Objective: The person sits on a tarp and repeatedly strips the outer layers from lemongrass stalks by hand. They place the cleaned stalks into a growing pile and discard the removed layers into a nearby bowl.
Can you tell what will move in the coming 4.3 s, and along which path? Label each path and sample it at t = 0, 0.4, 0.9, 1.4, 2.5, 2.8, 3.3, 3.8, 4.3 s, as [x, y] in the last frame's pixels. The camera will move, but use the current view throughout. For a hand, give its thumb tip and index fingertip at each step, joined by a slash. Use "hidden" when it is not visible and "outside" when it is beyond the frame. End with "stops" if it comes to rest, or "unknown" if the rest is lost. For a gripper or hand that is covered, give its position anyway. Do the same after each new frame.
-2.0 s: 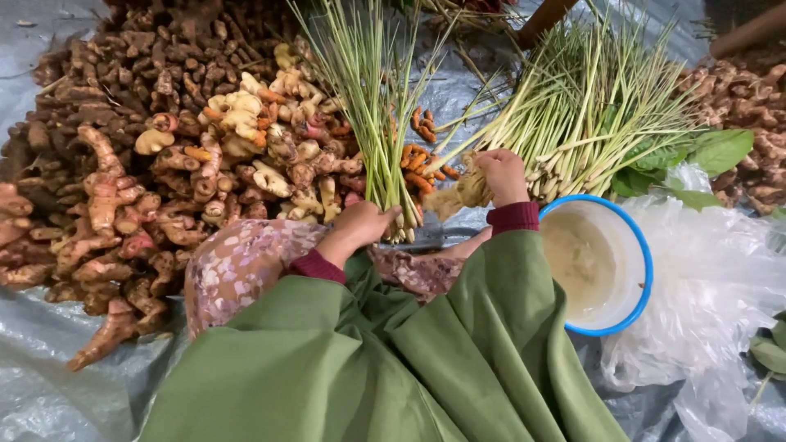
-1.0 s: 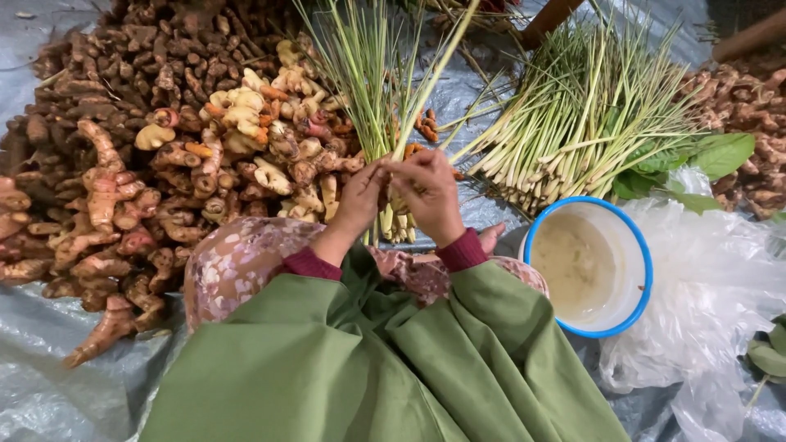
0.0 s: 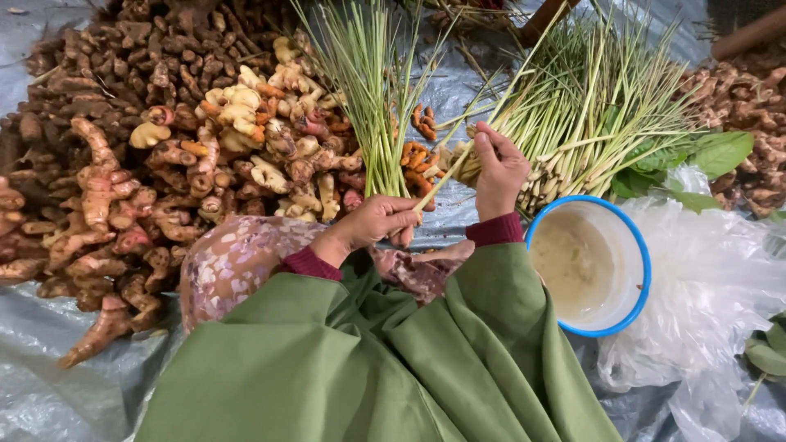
slender pale lemongrass stalk: [495, 113] [411, 137] [440, 156] [439, 168] [415, 145] [440, 160] [449, 137] [500, 116] [444, 104]
wad of peeled lemongrass husks: [465, 166] [412, 202] [450, 174] [455, 169] [412, 205] [442, 171] [427, 173] [461, 170] [419, 183]
left hand: [419, 216]/[432, 200] [402, 188]/[404, 167] [406, 197]/[420, 182] [411, 195]/[427, 186] [391, 180]/[397, 178] [408, 194]/[415, 191] [404, 190]/[414, 185] [411, 201]/[411, 184] [402, 190]/[399, 184]
right hand: [478, 134]/[481, 122] [395, 179]/[394, 164] [451, 145]/[449, 133] [460, 139]/[462, 128] [394, 180]/[394, 165] [447, 141]/[446, 130] [432, 151]/[435, 139] [466, 140]/[470, 132] [411, 160]/[411, 151]

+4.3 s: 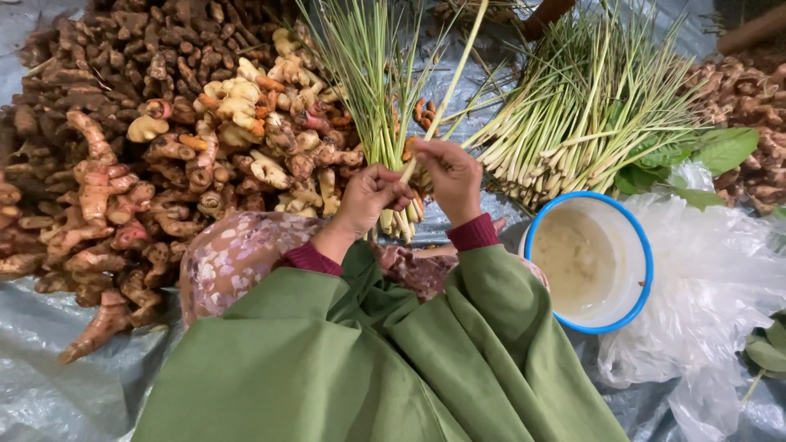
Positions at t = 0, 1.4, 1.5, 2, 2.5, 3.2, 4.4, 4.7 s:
slender pale lemongrass stalk: [447, 96] [449, 87] [452, 86] [439, 89] [484, 97] [505, 111] [443, 92] [467, 113]
wad of peeled lemongrass husks: [420, 177] [403, 199] [413, 187] [412, 196] [442, 166] [471, 158] [412, 201] [440, 166]
left hand: [404, 184]/[400, 178] [387, 166]/[398, 186] [393, 175]/[401, 192] [390, 172]/[400, 192] [415, 195]/[412, 179] [415, 213]/[424, 199] [400, 179]/[399, 185] [417, 203]/[417, 210]
right hand: [412, 153]/[412, 144] [389, 175]/[391, 165] [397, 164]/[400, 154] [398, 172]/[398, 161] [444, 138]/[447, 129] [478, 127]/[485, 116] [399, 178]/[402, 164] [446, 140]/[452, 129]

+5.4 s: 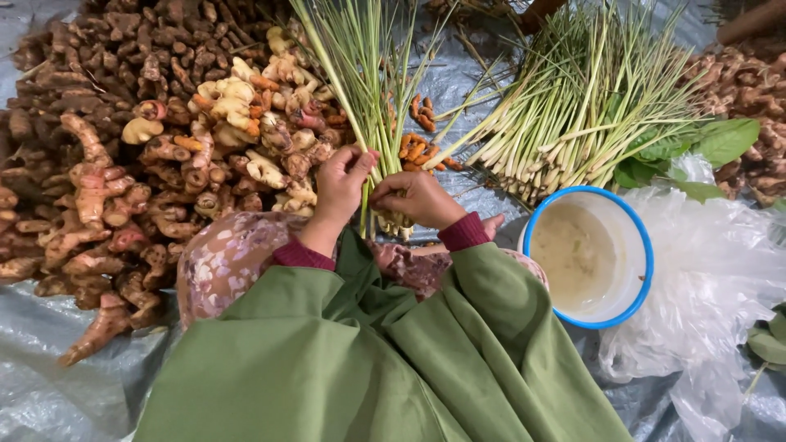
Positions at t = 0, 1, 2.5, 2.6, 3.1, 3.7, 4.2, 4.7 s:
thick leafy lemongrass stalk: hidden hidden [478, 104] [489, 110] [459, 85] [454, 85] [457, 89] [479, 100]
wad of peeled lemongrass husks: [393, 214] [441, 165] [427, 156] [446, 150] [412, 148] [415, 148] [414, 155] [434, 148]
left hand: [372, 150]/[376, 156] [384, 161]/[376, 161] [386, 193]/[405, 189] [392, 199]/[414, 193] [386, 169]/[386, 196] [389, 173]/[402, 190] [396, 170]/[400, 197] [410, 185]/[411, 206]
right hand: [371, 206]/[367, 202] [453, 143]/[455, 136] [452, 125]/[465, 109] [472, 118]/[482, 113] [418, 143]/[454, 93] [419, 139]/[417, 134] [455, 150]/[422, 137] [447, 136]/[468, 121]

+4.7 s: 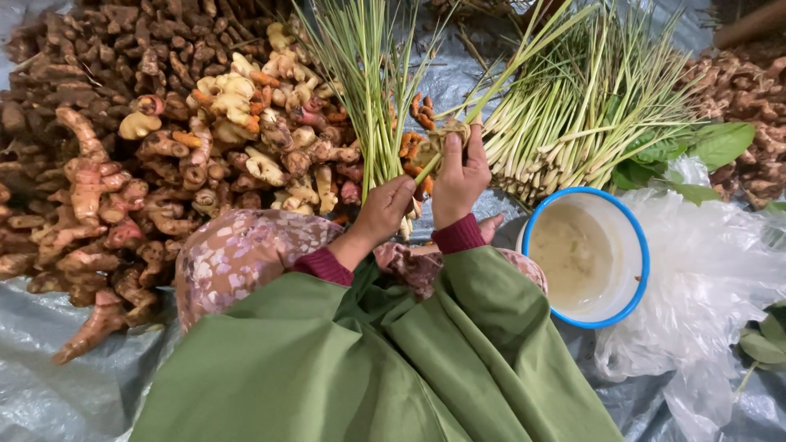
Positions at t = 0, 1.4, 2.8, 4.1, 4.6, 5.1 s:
thick leafy lemongrass stalk: [483, 101] [477, 101] [473, 98] [429, 89] [410, 86] [413, 83]
wad of peeled lemongrass husks: [437, 147] [435, 149] [454, 140] [413, 177] [407, 173] [411, 157]
left hand: [412, 184]/[412, 205] [407, 183]/[405, 211] [408, 189]/[413, 198] [407, 185]/[394, 170] stops
right hand: [451, 136]/[471, 121] [448, 132]/[454, 119] [452, 124]/[461, 112] [399, 172]/[402, 153] [393, 173]/[396, 153] [407, 154]/[422, 125]

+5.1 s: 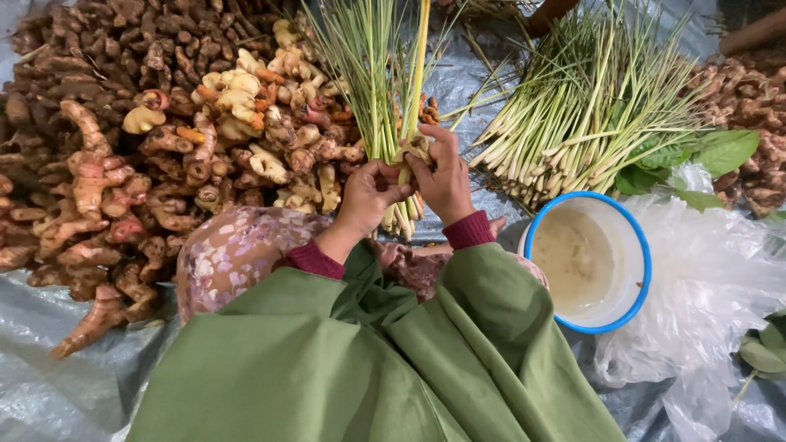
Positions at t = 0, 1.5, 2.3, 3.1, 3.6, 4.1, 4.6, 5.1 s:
thick leafy lemongrass stalk: [418, 86] [441, 89] [473, 104] [440, 114] [369, 114] hidden hidden hidden
wad of peeled lemongrass husks: [414, 160] [418, 171] [434, 154] [426, 163] [458, 178] [450, 196] [453, 202] [458, 175]
left hand: [412, 187]/[400, 173] [402, 175]/[397, 171] [415, 189]/[418, 190] [425, 225]/[421, 222] [394, 210]/[381, 211] [385, 222]/[369, 222] [397, 210]/[368, 221] [394, 184]/[386, 202]
right hand: [410, 157]/[425, 128] [410, 159]/[417, 141] [453, 131]/[464, 123] [430, 144]/[439, 132] [473, 150]/[480, 147] [461, 172]/[468, 159] [467, 177]/[471, 168] [463, 157]/[457, 150]

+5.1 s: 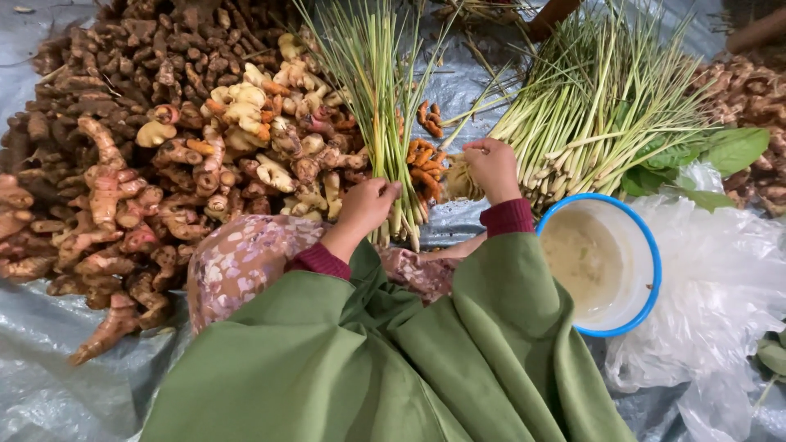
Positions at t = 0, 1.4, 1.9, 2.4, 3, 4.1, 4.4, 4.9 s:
thin green lemongrass stalk: hidden [461, 95] [464, 95] [425, 90] [525, 118] [516, 121] [446, 102] [486, 96]
wad of peeled lemongrass husks: [462, 177] [423, 169] [426, 170] [397, 181] [486, 155] [489, 160] [439, 179] [428, 177]
left hand: [398, 186]/[391, 204] [410, 190]/[411, 196] [416, 194]/[414, 203] [377, 164]/[389, 182] [431, 206]/[432, 195] [430, 214]/[425, 218] [387, 179]/[388, 163] [410, 182]/[408, 179]
right hand: [467, 159]/[461, 152] [435, 149]/[452, 120] [437, 145]/[438, 135] [403, 165]/[400, 161] [502, 126]/[510, 112] [515, 125]/[516, 116] [449, 147]/[472, 106] [429, 152]/[480, 111]

